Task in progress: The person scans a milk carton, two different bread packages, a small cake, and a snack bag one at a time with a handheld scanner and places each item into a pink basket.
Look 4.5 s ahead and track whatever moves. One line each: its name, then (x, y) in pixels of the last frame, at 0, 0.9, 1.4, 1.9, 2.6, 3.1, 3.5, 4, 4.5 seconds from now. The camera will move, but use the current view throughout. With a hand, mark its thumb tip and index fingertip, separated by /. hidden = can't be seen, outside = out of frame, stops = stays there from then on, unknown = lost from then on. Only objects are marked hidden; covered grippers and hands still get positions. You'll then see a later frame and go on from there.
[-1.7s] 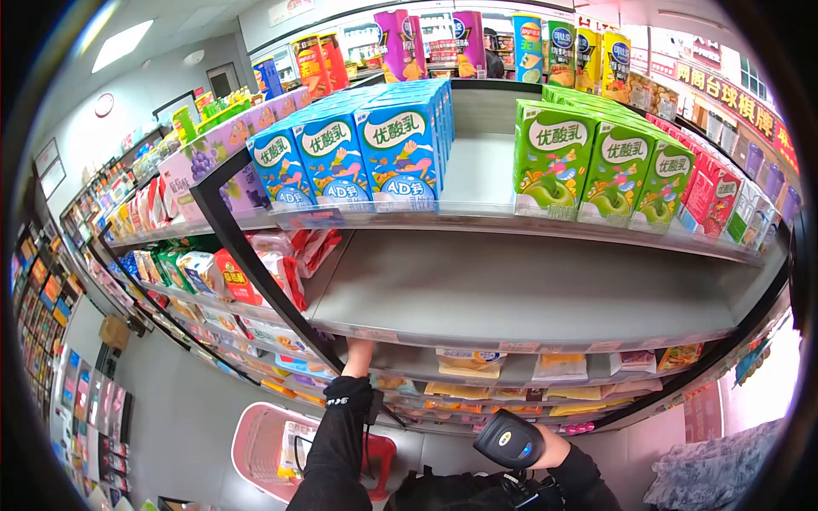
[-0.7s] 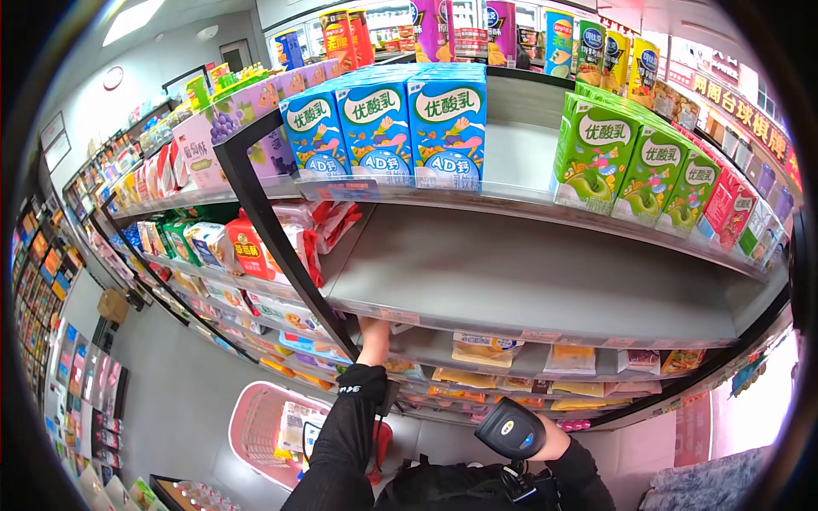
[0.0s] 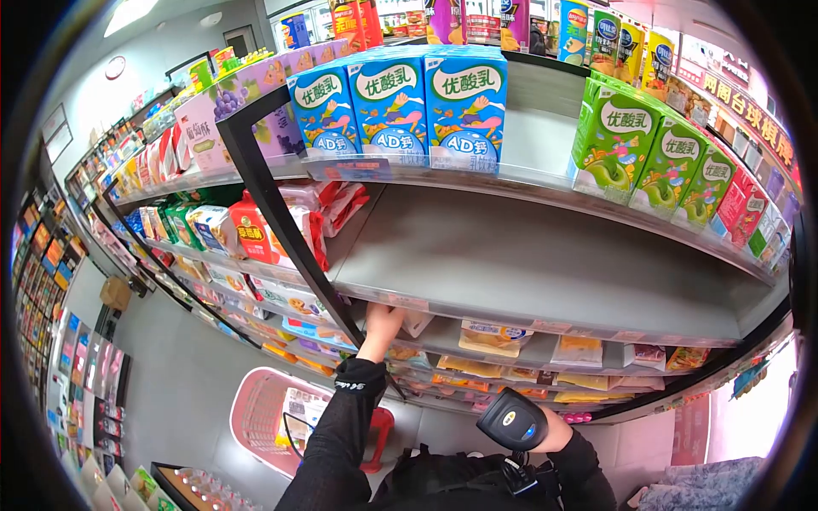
black handheld barcode scanner: (513, 420) (506, 407) (476, 412) (462, 394) (462, 458) (457, 439) (432, 414) (456, 425) (442, 441)
white bread bag with cow print: (414, 322) (385, 359) (397, 386) (394, 400) (350, 437) (364, 402) (357, 401) stops
left hand: (401, 298)/(399, 290) (352, 352)/(365, 342) (370, 382)/(391, 375) (365, 404)/(388, 396) (353, 406)/(389, 410) (339, 398)/(366, 388) (336, 403)/(367, 392) (331, 402)/(362, 392) (330, 402)/(362, 395)
right hand: (510, 449)/(503, 407) (501, 437)/(498, 396) (460, 450)/(452, 403) (450, 432)/(449, 394) (443, 482)/(423, 454) (447, 477)/(432, 423) (420, 454)/(417, 407) (449, 461)/(439, 415) (458, 465)/(446, 436)

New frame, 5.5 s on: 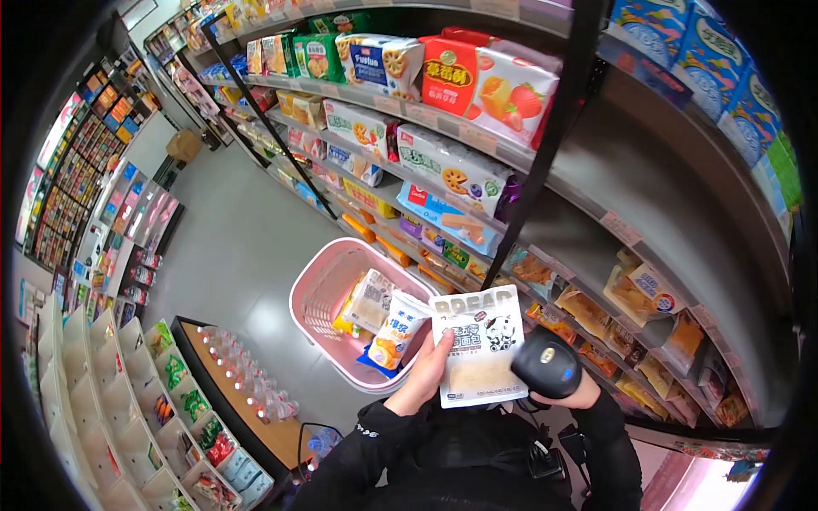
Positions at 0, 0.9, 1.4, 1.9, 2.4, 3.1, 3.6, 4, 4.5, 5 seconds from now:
black handheld barcode scanner: (547, 363) (366, 271) (390, 270) (492, 318) (650, 359) (661, 343) (659, 361) (665, 368) (661, 326) (600, 340)
white bread bag with cow print: (479, 346) (349, 299) (375, 304) (374, 295) stops
yellow Brutto mini bun bag: (643, 290) (643, 290) (643, 290) (643, 290) (643, 290) (635, 298) (635, 308) (638, 310) (595, 311) (462, 290)
left hand: (450, 332)/(455, 324) (328, 276)/(325, 278) (365, 288)/(358, 285) (369, 292)/(361, 282) (555, 290)/(558, 280) (639, 304)/(634, 276) (623, 312)/(627, 279) (614, 313)/(630, 281) (578, 316)/(577, 297) (424, 285)/(473, 281)
right hand: (533, 402)/(531, 354) (359, 289)/(358, 284) (384, 293)/(385, 278) (481, 354)/(484, 306) (632, 385)/(647, 342) (650, 365)/(659, 325) (657, 380)/(662, 338) (663, 386)/(671, 341) (657, 373)/(654, 310) (579, 382)/(578, 333)

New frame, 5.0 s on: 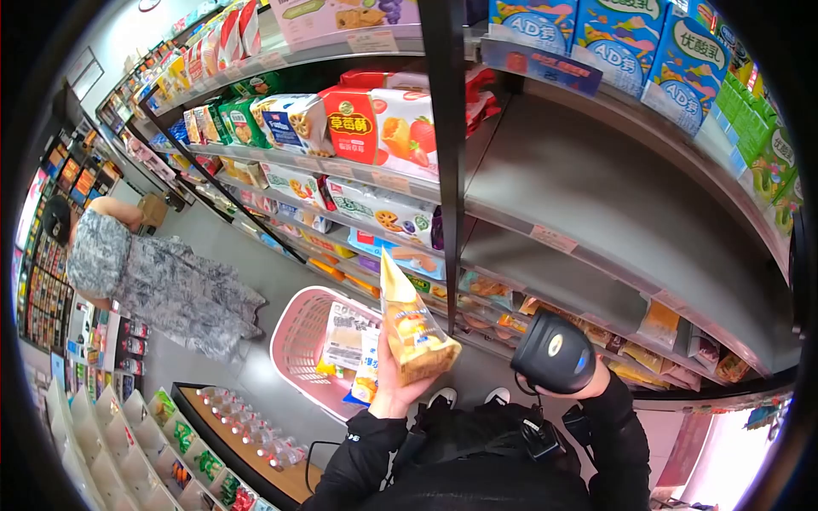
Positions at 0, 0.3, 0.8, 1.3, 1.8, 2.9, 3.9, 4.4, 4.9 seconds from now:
black handheld barcode scanner: (553, 351) (456, 399) (418, 398) (431, 388) (439, 370) (429, 319) (395, 329) (389, 332) (389, 358)
yellow Brutto mini bun bag: (413, 326) (379, 321) (330, 333) (300, 364) (361, 345) (370, 334) (349, 339) (336, 341) (333, 341)
left hand: (373, 330)/(419, 318) (345, 324)/(382, 311) (316, 335)/(339, 324) (295, 359)/(330, 356) (321, 344)/(351, 333) (309, 340)/(353, 324) (318, 344)/(355, 329) (312, 345)/(342, 321) (297, 342)/(340, 323)
right hand: (538, 396)/(529, 349) (470, 427)/(452, 384) (431, 428)/(418, 386) (429, 422)/(420, 382) (423, 411)/(419, 360) (417, 361)/(414, 322) (383, 372)/(384, 328) (382, 374)/(376, 324) (384, 394)/(370, 346)

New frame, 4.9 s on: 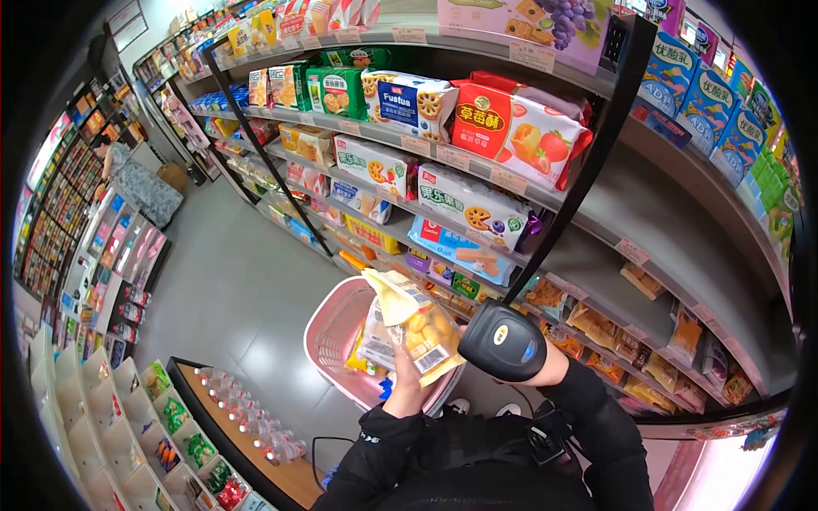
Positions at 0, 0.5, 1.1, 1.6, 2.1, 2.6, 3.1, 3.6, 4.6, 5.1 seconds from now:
black handheld barcode scanner: (502, 341) (492, 323) (491, 315) (509, 350) (496, 356) (504, 363) (534, 367) (556, 367) (330, 296) (328, 299)
yellow Brutto mini bun bag: (418, 327) (427, 331) (415, 318) (403, 319) (393, 308) (411, 322) (463, 376) (481, 387) (330, 337) (331, 337)
left hand: (389, 322)/(430, 308) (398, 330)/(419, 323) (383, 335)/(399, 320) (366, 322)/(391, 302) (369, 310)/(384, 283) (381, 323)/(396, 295) (450, 381)/(448, 358) (484, 397)/(463, 378) (330, 336)/(312, 326) (334, 336)/(325, 332)
right hand: (492, 377)/(483, 328) (484, 364)/(474, 325) (479, 357)/(472, 311) (505, 390)/(490, 340) (497, 392)/(490, 345) (498, 401)/(497, 351) (524, 404)/(518, 367) (550, 402)/(544, 362) (338, 317)/(328, 302) (332, 315)/(327, 307)

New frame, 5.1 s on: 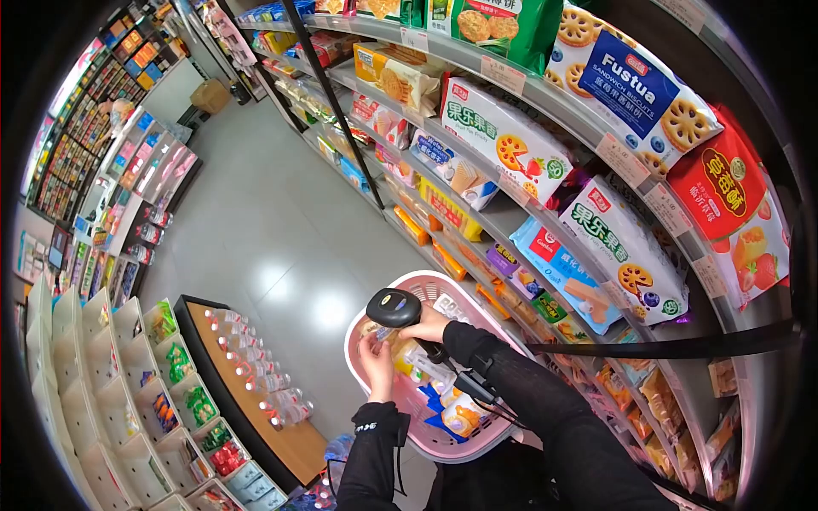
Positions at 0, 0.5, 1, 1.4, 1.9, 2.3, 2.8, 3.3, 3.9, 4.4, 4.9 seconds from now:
black handheld barcode scanner: (394, 309) (489, 366) (657, 492) (717, 457) (725, 452) (727, 455) (713, 461) (703, 486) (680, 486) (666, 487) (665, 483)
yellow Brutto mini bun bag: (722, 377) hidden hidden hidden hidden hidden (700, 431) (672, 456) (565, 463) (566, 384) (558, 378)
left hand: (386, 342)/(375, 333) (431, 371)/(418, 350) (606, 452)/(614, 433) (721, 403)/(723, 393) unknown
right hand: (398, 336)/(390, 318) (494, 414)/(480, 370) outside/(657, 486) (700, 479)/(714, 455) (743, 429)/(748, 409) (745, 433)/(747, 412) (721, 448)/(719, 434) outside/(702, 477) outside/(674, 482) outside/(667, 470) outside/(665, 476)

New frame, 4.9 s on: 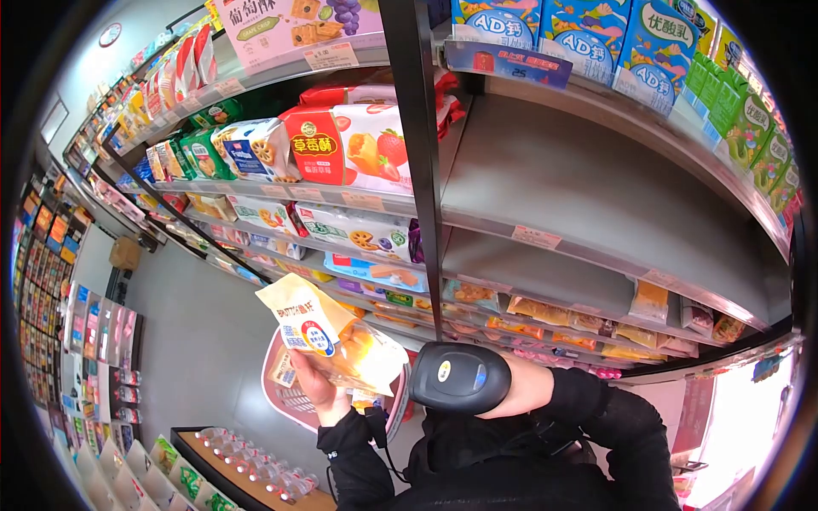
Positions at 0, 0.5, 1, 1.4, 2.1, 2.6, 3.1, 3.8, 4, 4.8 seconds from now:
black handheld barcode scanner: (460, 378) (470, 345) (310, 332) (260, 319) (279, 325) (340, 339) (626, 380) (690, 314) (688, 313) (675, 356)
yellow Brutto mini bun bag: (332, 336) (374, 340) (302, 371) (271, 353) (287, 361) (292, 354) stops
blue and white pork floss bread packet: (649, 301) (649, 301) (649, 301) (649, 301) (649, 301) (649, 301) (649, 301) (649, 302) (651, 306) (630, 346)
left hand: (291, 352)/(301, 325) (332, 359)/(339, 342) (287, 391)/(292, 379) (264, 369)/(262, 362) (305, 373)/(290, 366) (329, 381)/(322, 371) (559, 366)/(563, 344) (639, 283)/(633, 276) (646, 283)/(639, 275) (617, 340)/(613, 332)
right hand: (475, 415)/(451, 371) (466, 393)/(449, 349) (314, 363)/(308, 340) (264, 339)/(262, 330) (283, 341)/(281, 335) (359, 369)/(339, 337) (628, 406)/(625, 365) (684, 326)/(680, 323) (683, 327)/(682, 314) (673, 386)/(666, 358)

